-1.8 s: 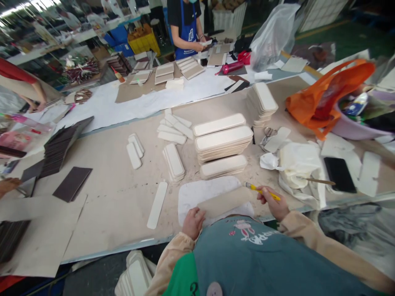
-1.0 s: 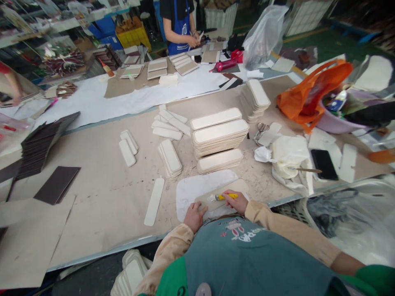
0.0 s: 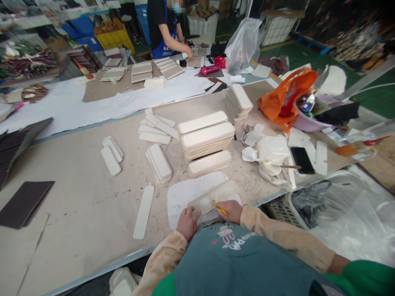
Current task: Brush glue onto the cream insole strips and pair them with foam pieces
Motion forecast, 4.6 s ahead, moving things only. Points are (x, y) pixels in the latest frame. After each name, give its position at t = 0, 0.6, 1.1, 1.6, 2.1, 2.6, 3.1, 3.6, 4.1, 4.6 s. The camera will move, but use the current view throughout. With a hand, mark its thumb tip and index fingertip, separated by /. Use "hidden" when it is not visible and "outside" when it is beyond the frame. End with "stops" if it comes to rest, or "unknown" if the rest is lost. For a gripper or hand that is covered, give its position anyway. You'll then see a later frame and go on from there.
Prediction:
yellow-handled glue brush: (220, 208) (227, 200) (230, 196) (216, 202) (249, 187) (228, 200) (226, 201) (247, 193) (222, 211) (245, 197)
right hand: (217, 209)/(217, 210) (225, 199)/(223, 202) (228, 196)/(226, 198) (213, 202)/(212, 205) (246, 186)/(243, 188) (229, 205)/(228, 205) (226, 206)/(226, 206) (244, 192)/(240, 193) (219, 213)/(215, 214) (240, 197)/(237, 198)

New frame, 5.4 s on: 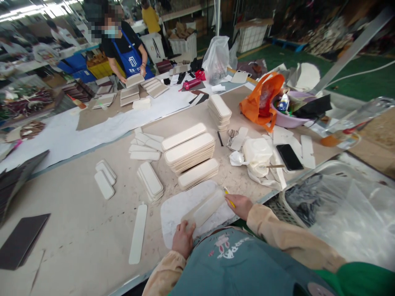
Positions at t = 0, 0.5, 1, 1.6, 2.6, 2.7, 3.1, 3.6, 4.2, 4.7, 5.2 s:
yellow-handled glue brush: (228, 197) (224, 201) (236, 197) (243, 202) (235, 201) (230, 199) (227, 196) (245, 198) (231, 184) (230, 184) (228, 198)
narrow cream foam strip: (138, 234) (138, 234) (138, 234) (140, 226) (145, 228) (154, 229) (198, 213) (218, 224) (211, 206) stops
left hand: (188, 237)/(195, 224) (188, 237)/(195, 225) (179, 232)/(180, 226) (139, 246)/(140, 247) (130, 253)/(133, 253) (140, 251)/(141, 254) (182, 237)/(183, 236) (203, 246)/(201, 249) (195, 222)/(195, 227) stops
right hand: (227, 201)/(224, 200) (224, 205)/(223, 206) (235, 202)/(232, 196) (240, 207)/(239, 200) (234, 208)/(232, 201) (228, 207)/(227, 203) (223, 205)/(228, 199) (238, 206)/(245, 202) (226, 189)/(231, 189) (224, 189)/(228, 189) (229, 206)/(227, 208)

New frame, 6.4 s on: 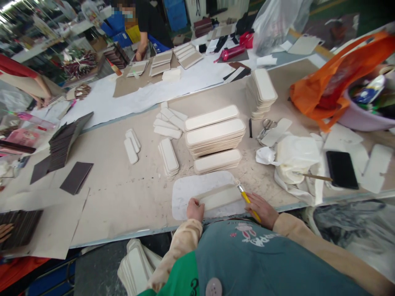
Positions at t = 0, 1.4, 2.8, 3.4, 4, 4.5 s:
yellow-handled glue brush: (248, 202) (220, 188) (231, 185) (251, 180) (283, 163) (263, 158)
narrow cream foam strip: (219, 198) (213, 219) (193, 191) (199, 184) (228, 178) (221, 169)
wide cream insole strip: (217, 198) (213, 216) (193, 190) (199, 183) (227, 178) (221, 169)
left hand: (202, 205)/(199, 204) (197, 201)/(194, 196) (156, 174)/(158, 169) (165, 173)/(166, 168) (198, 184)/(199, 176) (204, 175)/(200, 175)
right hand: (250, 208)/(247, 209) (213, 202)/(225, 200) (221, 205)/(233, 194) (237, 191)/(250, 185) (268, 166)/(281, 166) (250, 160)/(260, 161)

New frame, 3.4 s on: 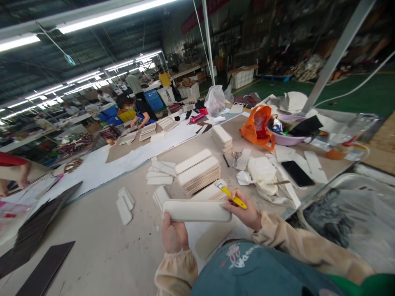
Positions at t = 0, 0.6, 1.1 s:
yellow-handled glue brush: (231, 195) (247, 177) (240, 179)
narrow cream foam strip: (197, 211) (218, 200) (214, 198)
wide cream insole strip: (197, 211) (218, 200) (214, 198)
left hand: (168, 211)/(168, 206) (197, 213)/(196, 207) (201, 207)/(198, 209)
right hand: (226, 206)/(233, 199) (239, 182)/(248, 180) (232, 184)/(239, 182)

